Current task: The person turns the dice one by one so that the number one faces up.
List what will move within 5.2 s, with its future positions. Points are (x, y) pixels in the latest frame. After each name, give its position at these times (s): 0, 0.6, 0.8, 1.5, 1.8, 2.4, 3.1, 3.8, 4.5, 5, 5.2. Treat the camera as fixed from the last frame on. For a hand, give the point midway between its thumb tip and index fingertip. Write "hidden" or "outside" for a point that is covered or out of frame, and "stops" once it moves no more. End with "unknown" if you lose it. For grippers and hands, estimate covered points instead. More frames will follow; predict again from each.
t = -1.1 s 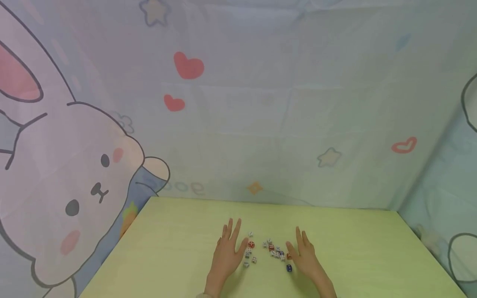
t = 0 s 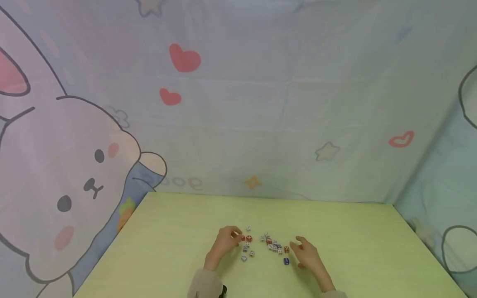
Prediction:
right hand: (289, 234) (289, 237) (289, 239) (283, 239) (281, 240) (285, 241) stops

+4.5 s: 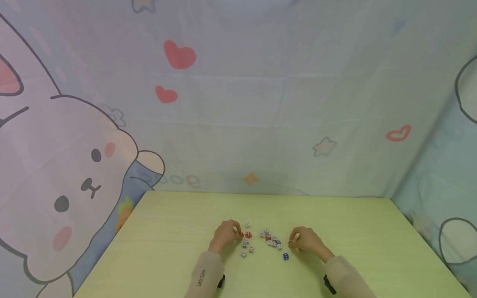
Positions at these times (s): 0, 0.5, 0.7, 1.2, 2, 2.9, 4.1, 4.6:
right hand: (285, 238) (286, 238) (286, 238) (287, 233) (276, 234) (274, 237) (278, 236) (281, 240)

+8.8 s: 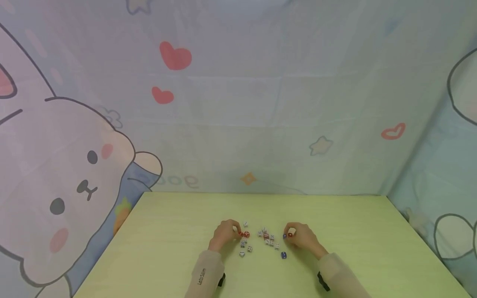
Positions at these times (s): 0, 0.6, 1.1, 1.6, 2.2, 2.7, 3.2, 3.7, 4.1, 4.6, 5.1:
right hand: (281, 232) (280, 232) (280, 231) (279, 229) (280, 240) (279, 247) (280, 249) stops

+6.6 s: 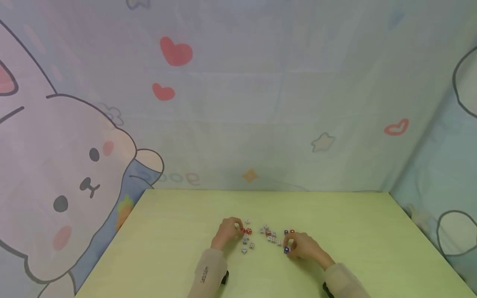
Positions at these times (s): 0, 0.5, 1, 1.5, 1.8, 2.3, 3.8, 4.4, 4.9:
blue die: (287, 249) (286, 250) (286, 250) (285, 237) (282, 231) stops
right hand: (281, 245) (281, 245) (281, 245) (280, 234) (277, 228) (276, 228) (275, 230) (270, 228) (269, 230)

